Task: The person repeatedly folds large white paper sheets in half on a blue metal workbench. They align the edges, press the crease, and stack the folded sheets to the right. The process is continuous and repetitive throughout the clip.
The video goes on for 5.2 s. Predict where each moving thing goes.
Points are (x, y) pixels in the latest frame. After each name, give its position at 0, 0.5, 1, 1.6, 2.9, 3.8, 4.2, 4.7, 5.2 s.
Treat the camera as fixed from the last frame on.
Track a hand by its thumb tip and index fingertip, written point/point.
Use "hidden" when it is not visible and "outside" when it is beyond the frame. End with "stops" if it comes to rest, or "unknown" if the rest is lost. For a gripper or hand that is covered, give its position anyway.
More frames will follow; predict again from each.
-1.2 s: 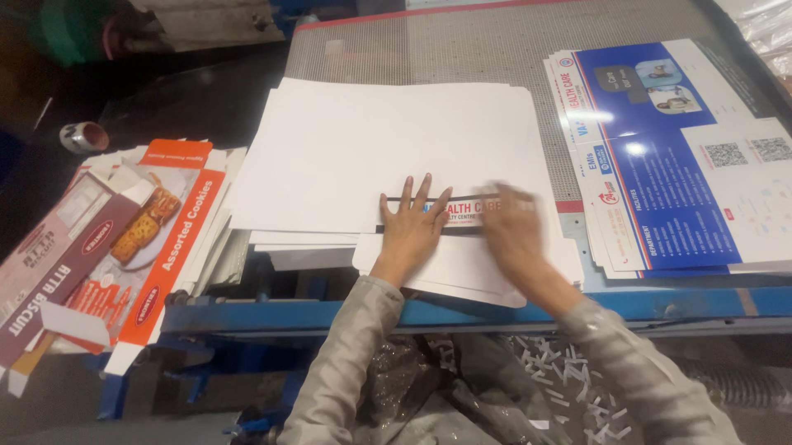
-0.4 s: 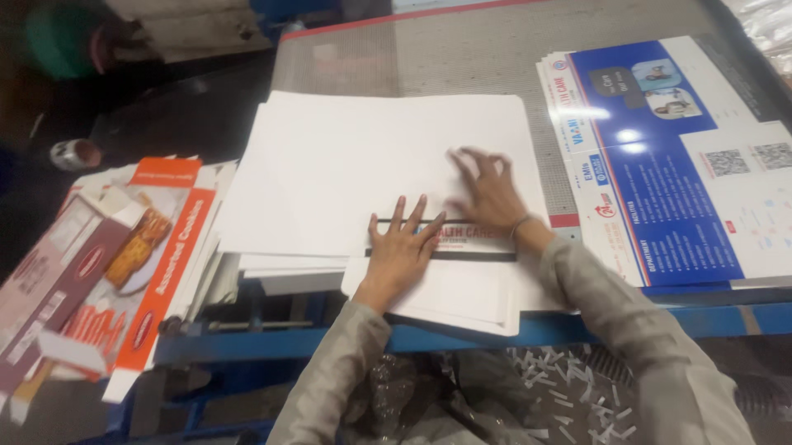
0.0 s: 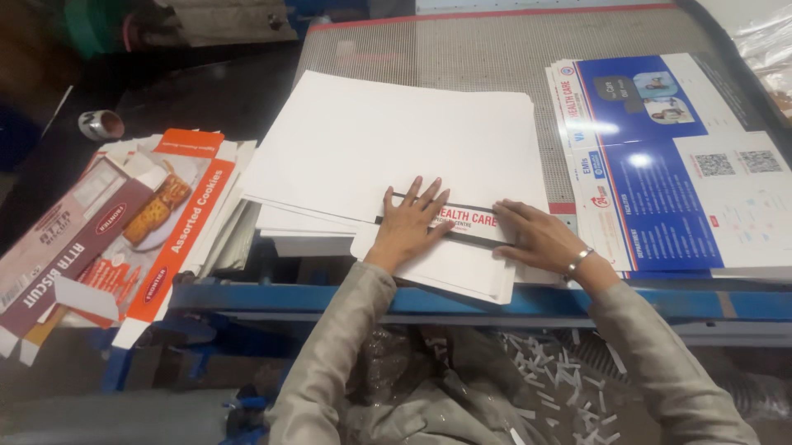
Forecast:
white folder sheet with blue Health Care print: (398, 171) (396, 168) (402, 172) (411, 164) (669, 88) (669, 156) stops
white folder sheet with blue Health Care print: hidden hidden hidden hidden (417, 170) (403, 172) (393, 171) (403, 170) (396, 165)
left hand: (453, 223)/(444, 189) (431, 231)/(407, 185) (508, 218)/(490, 215) (503, 219)/(491, 227) (489, 218)/(466, 186) (468, 295)/(453, 236) (473, 297)/(461, 243) (479, 236)/(478, 219) (480, 239)/(481, 225)
right hand: (495, 252)/(498, 206) (498, 227)/(505, 223) (508, 230)/(507, 217) (501, 232)/(510, 228) outside (675, 233)/(673, 231) (493, 261)/(485, 257) (487, 225)/(488, 216) (483, 231)/(493, 228)

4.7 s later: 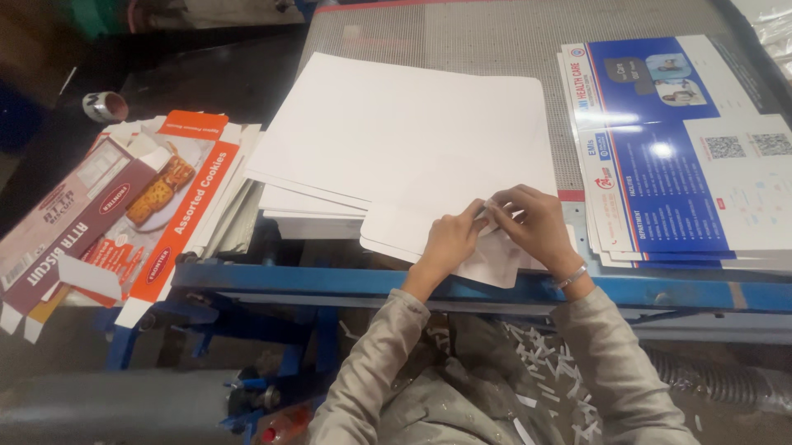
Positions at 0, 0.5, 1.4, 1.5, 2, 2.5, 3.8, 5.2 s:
small white tape backing strip: hidden hidden (500, 213) (516, 217) hidden hidden hidden hidden
left hand: (484, 221)/(484, 204) (485, 224)/(486, 209) (483, 223)/(485, 206) (485, 223)/(486, 208) (495, 224)/(486, 220) (453, 227)/(439, 214) (452, 211)/(447, 175) (410, 181)/(399, 155)
right hand: (493, 208)/(494, 200) (489, 214)/(498, 211) (485, 215)/(494, 207) (505, 215)/(516, 207) (546, 254)/(545, 240) (517, 214)/(520, 213) (429, 212)/(429, 166) (490, 249)/(492, 218)

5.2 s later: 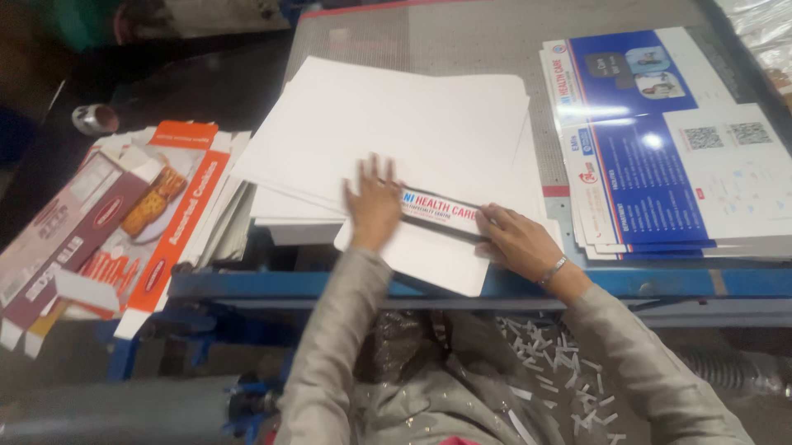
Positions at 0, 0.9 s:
left hand: (400, 183)/(388, 158) (390, 208)/(403, 190)

